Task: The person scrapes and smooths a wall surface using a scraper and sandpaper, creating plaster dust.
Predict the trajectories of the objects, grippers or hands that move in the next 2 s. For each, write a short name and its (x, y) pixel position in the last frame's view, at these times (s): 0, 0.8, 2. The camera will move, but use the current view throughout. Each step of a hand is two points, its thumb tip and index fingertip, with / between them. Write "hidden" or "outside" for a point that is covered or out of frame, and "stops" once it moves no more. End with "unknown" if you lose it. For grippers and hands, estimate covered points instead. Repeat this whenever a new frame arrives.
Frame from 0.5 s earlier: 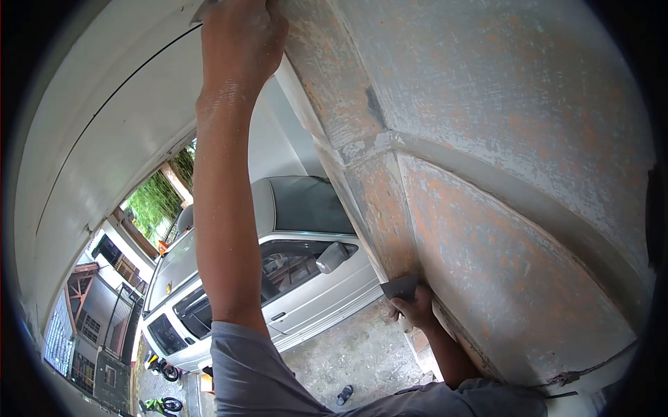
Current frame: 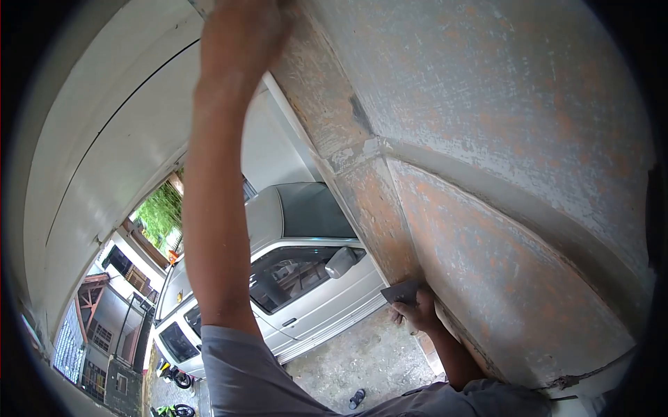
sandpaper sheet: (224, 4) (265, 43) hidden
left hand: outside (286, 63)/(303, 26) unknown

